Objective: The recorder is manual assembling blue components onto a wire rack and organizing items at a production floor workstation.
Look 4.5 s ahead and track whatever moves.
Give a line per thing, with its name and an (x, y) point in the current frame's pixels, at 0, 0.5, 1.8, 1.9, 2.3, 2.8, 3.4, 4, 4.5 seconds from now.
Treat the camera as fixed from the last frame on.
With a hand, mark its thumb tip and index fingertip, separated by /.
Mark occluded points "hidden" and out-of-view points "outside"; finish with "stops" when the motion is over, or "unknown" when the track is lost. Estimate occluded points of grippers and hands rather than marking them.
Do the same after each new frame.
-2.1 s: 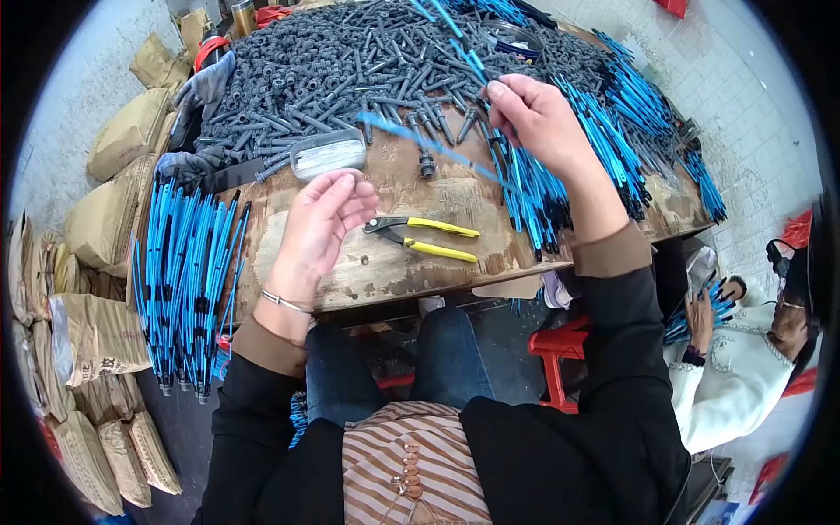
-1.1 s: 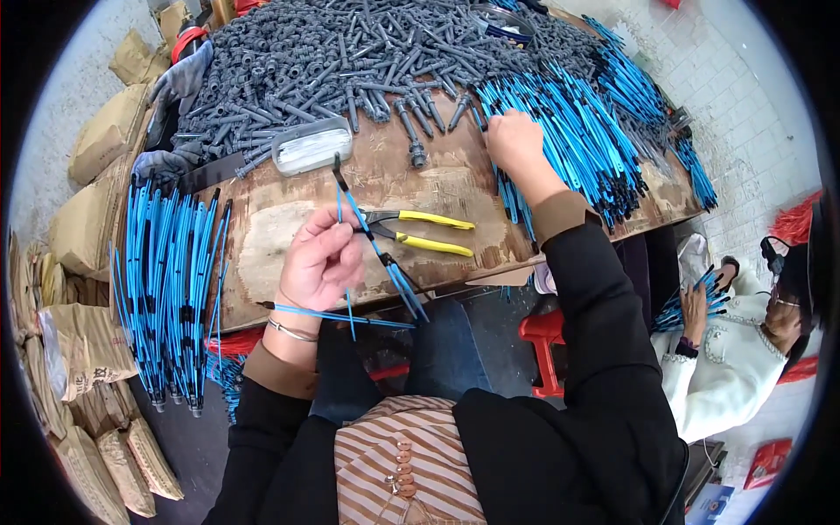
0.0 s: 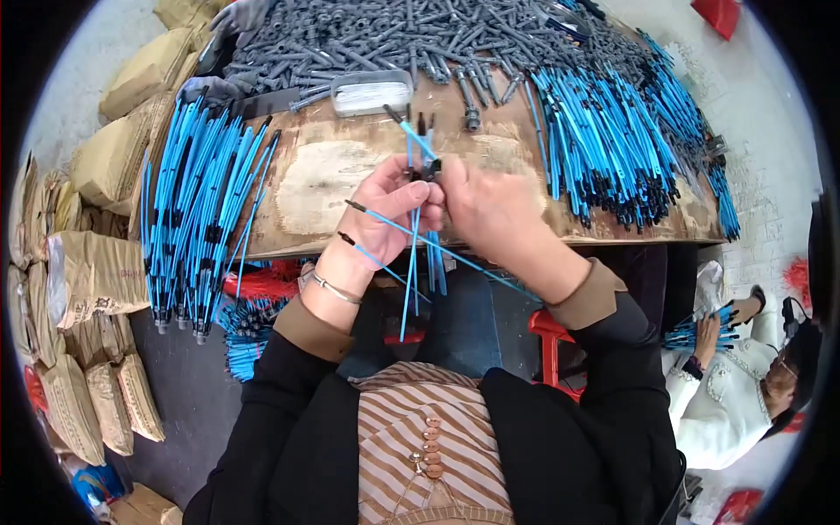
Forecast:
bundle of blue umbrella ribs: (423, 217) (417, 220) (414, 210) (410, 212) (400, 222) (399, 223) (424, 211) (407, 214) (417, 215)
blue folding umbrella rib: hidden hidden hidden hidden (535, 133) (478, 177) hidden hidden hidden
blue folding umbrella rib: hidden hidden hidden hidden hidden hidden hidden (594, 83) (467, 222)
left hand: (411, 182)/(419, 160) (409, 218)/(413, 212) (383, 174)/(395, 162) (378, 184)/(390, 170) (384, 203)/(399, 187) (379, 178)/(393, 159) (399, 173)/(406, 156) (381, 199)/(391, 178) (395, 184)/(407, 169)
right hand: (445, 182)/(460, 184) (558, 107)/(563, 109) (464, 164)/(466, 168) (515, 115)/(523, 122) (530, 110)/(539, 113) (502, 193)/(487, 187) (473, 215)/(477, 215) (590, 85)/(598, 88) (472, 228)/(484, 237)

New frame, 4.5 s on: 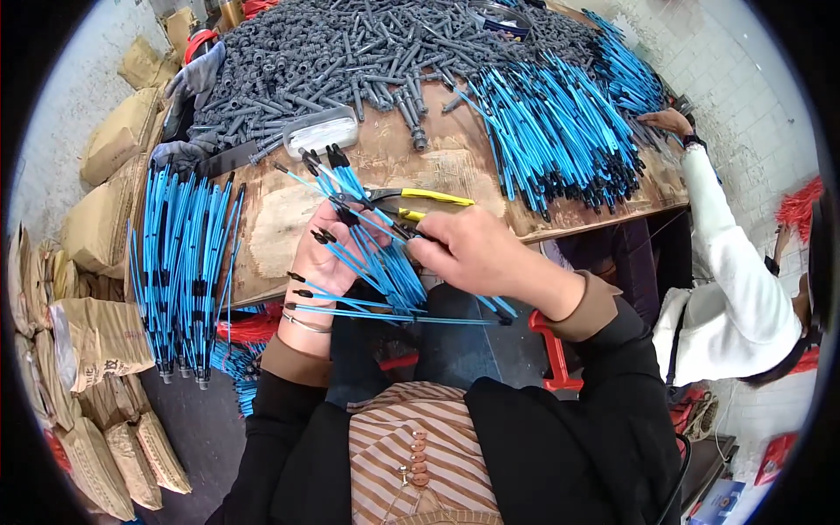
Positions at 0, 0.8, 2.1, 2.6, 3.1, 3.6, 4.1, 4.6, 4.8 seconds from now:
bundle of blue umbrella ribs: (367, 244) (356, 239) (361, 240) (353, 252) (374, 315) (356, 305) (331, 278) (337, 278) (342, 286)
thin metal wire: hidden hidden hidden hidden hidden hidden hidden (320, 202) (342, 226)
left hand: (342, 220)/(351, 203) (337, 207)/(337, 187) (331, 231)/(329, 208) (334, 226)/(339, 207) (377, 304)/(378, 281) (362, 289)/(361, 271) (334, 263)/(340, 255) (346, 273)/(350, 262) (349, 277)/(352, 263)
right hand: (418, 247)/(433, 252) (529, 97)/(540, 101) (511, 109)/(518, 105) (442, 225)/(443, 230) (413, 336)/(410, 331) (369, 134)/(368, 129) (316, 127)/(320, 128) (332, 216)/(331, 216) (336, 235)/(337, 232)

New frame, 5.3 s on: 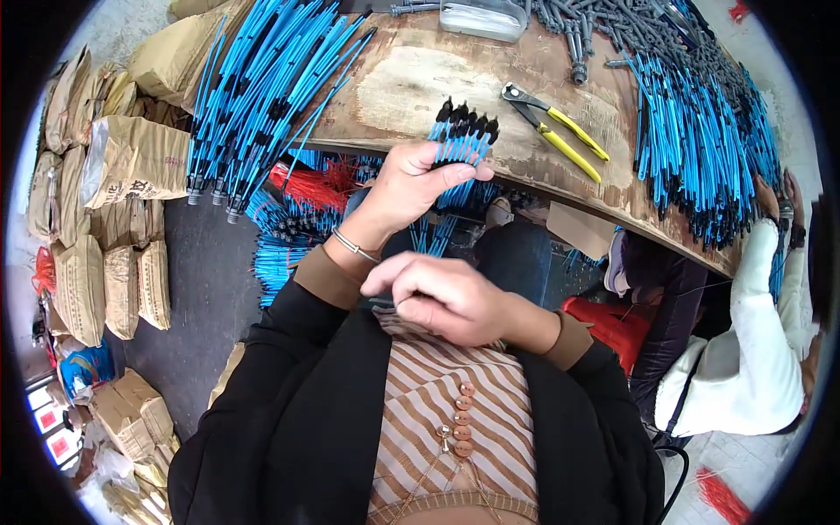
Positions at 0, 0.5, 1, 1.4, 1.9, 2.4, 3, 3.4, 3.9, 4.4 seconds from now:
thin metal wire: (391, 297) (511, 119) (502, 108) (497, 110) (490, 104) (488, 99) (479, 96) (474, 96) (469, 100) (464, 97)
left hand: (467, 169)/(474, 153) (464, 161)/(473, 146) (463, 165)/(473, 146) (463, 169)/(475, 152) (462, 167)/(472, 151) (461, 162)/(471, 148) (458, 153)/(472, 146) stops
right hand: (403, 315)/(406, 316) (533, 150)/(522, 127) (529, 135)/(518, 110) (527, 134)/(511, 107) (523, 124)/(504, 103) (515, 118)/(502, 99) (516, 125)/(493, 101) (516, 112)/(487, 94) (502, 117)/(479, 100) (511, 116)/(482, 100)

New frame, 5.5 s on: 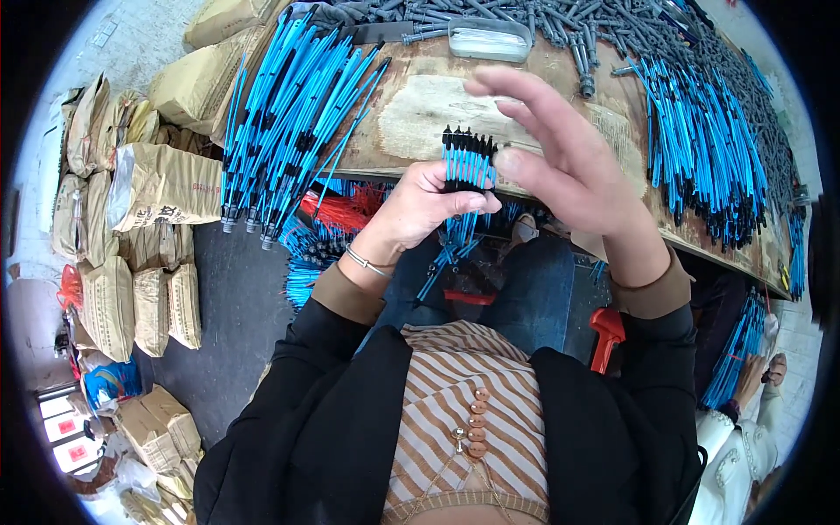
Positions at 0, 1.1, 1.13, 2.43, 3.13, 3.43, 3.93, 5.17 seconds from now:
bundle of blue umbrella ribs: (465, 192) (470, 205) (469, 203) (469, 209) (476, 203) (478, 204) (483, 206) (480, 197)
thin metal wire: (469, 135) hidden hidden (488, 194) (494, 190) (494, 190) (497, 197) (493, 185)
thin metal wire: hidden hidden hidden (567, 221) (573, 204) (575, 198) (563, 182) (542, 162)
left hand: (479, 200)/(492, 183) (481, 209)/(496, 192) (480, 207)/(496, 190) (484, 219)/(495, 201) (489, 220)/(500, 202) (493, 218)/(504, 202) (495, 221)/(510, 204) (492, 210)/(507, 194)
right hand: (508, 123)/(490, 101) (510, 30)/(511, 29) (513, 28)/(513, 28) (570, 226)/(569, 220) unknown

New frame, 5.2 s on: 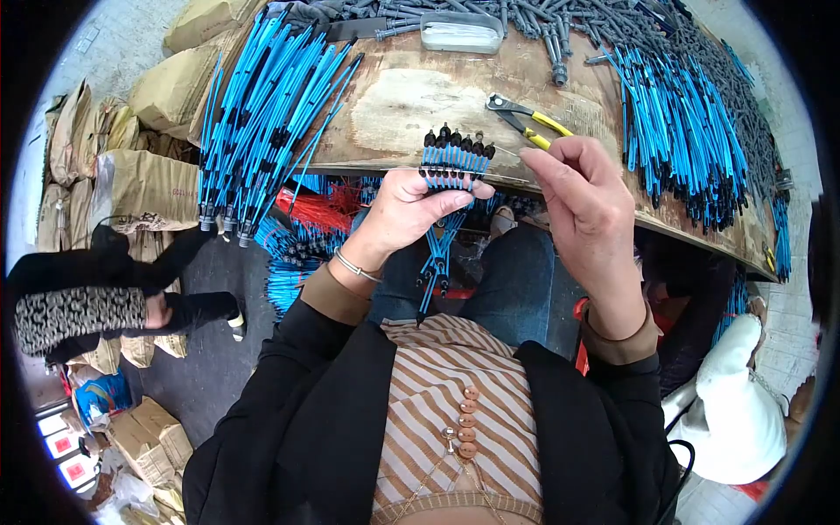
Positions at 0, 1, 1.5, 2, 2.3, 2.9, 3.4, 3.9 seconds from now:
thin metal wire: (512, 152) (504, 158) (500, 152) (487, 154) (482, 154) (480, 145) stops
right hand: (542, 174)/(527, 157) (522, 180)/(510, 160) (522, 170)/(508, 151) (508, 180)/(497, 157) (505, 172)/(496, 154) (509, 176)/(488, 149) (507, 169)/(488, 139) (500, 166)/(482, 136)

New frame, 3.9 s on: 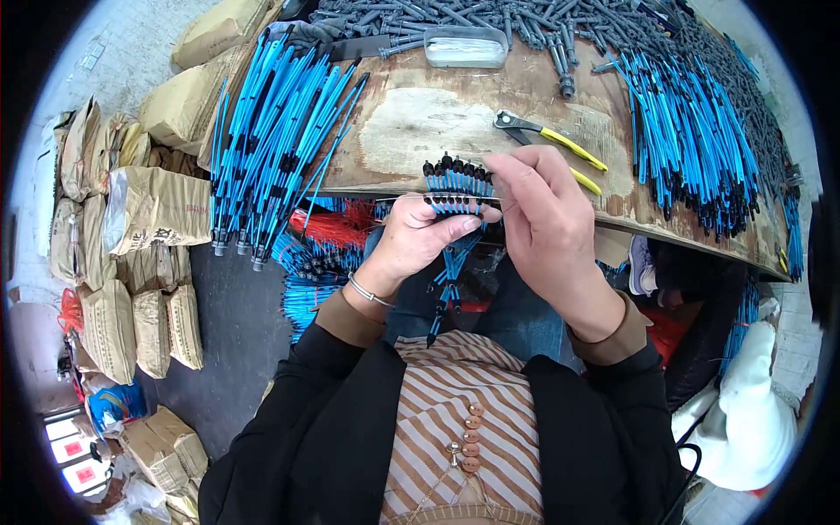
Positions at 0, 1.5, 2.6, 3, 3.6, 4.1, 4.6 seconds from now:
bundle of blue umbrella ribs: (455, 213) (452, 215) (454, 209) (459, 204) (434, 137) (463, 286) (460, 259)
thin metal wire: (459, 198) (451, 199) (457, 185) (460, 169) (454, 286) (445, 388) (439, 368)
thin metal wire: (480, 161) (455, 165) (463, 164) (463, 158) (470, 264) (472, 357) (471, 331)
left hand: (473, 225)/(481, 208) (470, 227)/(481, 212) (475, 223)/(484, 210) (477, 210)/(486, 195) (447, 90)/(459, 73) (465, 307)/(479, 297) (450, 293)/(469, 289)
right hand: (505, 184)/(485, 155) (494, 186)/(460, 161) (519, 181)/(514, 162) (515, 174)/(513, 165) (578, 135)/(579, 115) (554, 82)/(553, 76) (468, 43)/(468, 38)

